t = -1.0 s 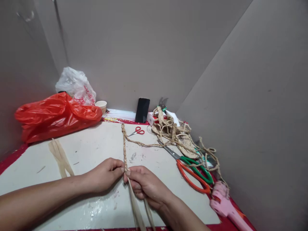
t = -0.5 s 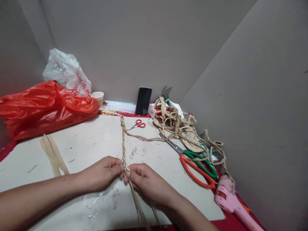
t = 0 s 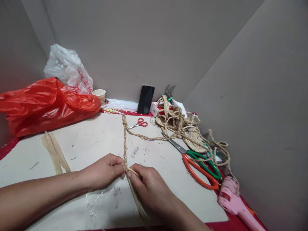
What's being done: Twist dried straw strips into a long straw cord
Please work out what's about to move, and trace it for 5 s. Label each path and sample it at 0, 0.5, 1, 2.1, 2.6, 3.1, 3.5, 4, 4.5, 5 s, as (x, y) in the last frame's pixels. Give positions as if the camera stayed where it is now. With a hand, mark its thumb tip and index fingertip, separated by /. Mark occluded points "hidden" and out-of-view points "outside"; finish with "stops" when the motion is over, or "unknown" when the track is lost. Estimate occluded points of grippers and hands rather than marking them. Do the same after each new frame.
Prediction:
left hand: (128, 169)/(123, 178) (129, 170)/(125, 180) (130, 174)/(126, 179) (127, 171)/(119, 182) (112, 200)/(124, 183) (124, 226)/outside (127, 177)/(127, 184) (129, 173)/(126, 180) (127, 174)/(123, 181) (128, 172)/(122, 184)
right hand: (130, 171)/(133, 183) (125, 175)/(123, 189) unknown

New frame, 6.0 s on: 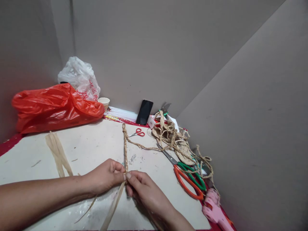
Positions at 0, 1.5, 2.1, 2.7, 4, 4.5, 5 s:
right hand: (127, 170)/(127, 188) (126, 174)/(126, 186) (125, 177)/(127, 189) (128, 180)/(134, 194) (124, 177)/(130, 196) (123, 179)/(132, 197) (124, 178)/(123, 189)

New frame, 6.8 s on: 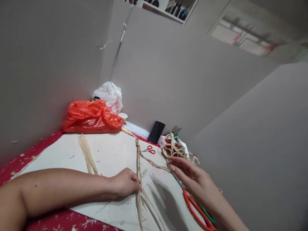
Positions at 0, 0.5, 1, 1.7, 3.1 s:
narrow dried straw strip: (90, 156) (89, 157) (103, 141) (153, 159) (126, 222)
wide dried straw strip: (87, 157) (87, 157) (93, 148) (94, 155) (94, 155)
right hand: (168, 167)/(165, 160) (84, 146)/(87, 147) (100, 130)/(104, 128) (148, 136)/(148, 141) (136, 194)/(138, 207)

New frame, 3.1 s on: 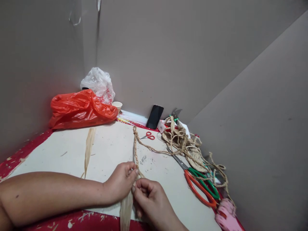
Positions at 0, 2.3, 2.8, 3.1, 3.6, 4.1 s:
narrow dried straw strip: (127, 209) (86, 145) (79, 148) stops
thin split straw strip: hidden hidden (165, 193) (155, 189) (150, 186) (148, 184)
right hand: (131, 184)/(134, 196) (93, 125)/(98, 124) (152, 166)/(150, 164) (148, 175)/(150, 178) (145, 176)/(146, 181) (142, 175)/(144, 181)

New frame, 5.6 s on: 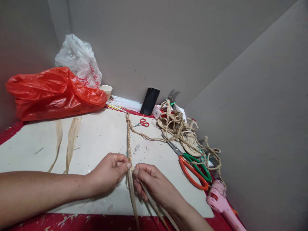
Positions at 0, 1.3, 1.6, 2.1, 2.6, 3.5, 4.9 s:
thin split straw strip: (153, 203) (146, 202) (135, 205) hidden hidden hidden hidden
left hand: (135, 163)/(130, 172) (136, 168)/(134, 174) (134, 168)/(134, 175) (133, 165)/(131, 167) (134, 167)/(132, 162) (128, 168)/(133, 171) (136, 175)/(132, 174)
right hand: (133, 168)/(137, 184) (133, 168)/(132, 184) (130, 170)/(131, 186) (125, 179)/(123, 179) (129, 164)/(128, 178) (129, 167)/(130, 178) (132, 168)/(133, 180)

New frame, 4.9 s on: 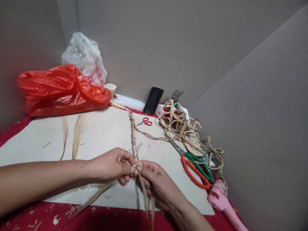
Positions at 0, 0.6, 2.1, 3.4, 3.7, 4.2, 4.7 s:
left hand: (141, 170)/(136, 169) (139, 166)/(134, 170) (134, 169)/(134, 173) (140, 167)/(134, 171) (137, 166)/(133, 171) (134, 169)/(135, 179) (129, 186)/(134, 186)
right hand: (136, 163)/(137, 175) (134, 166)/(135, 178) (136, 174)/(138, 191) (134, 165)/(132, 178) (136, 163)/(140, 179) (133, 168)/(134, 181) (130, 168)/(134, 185)

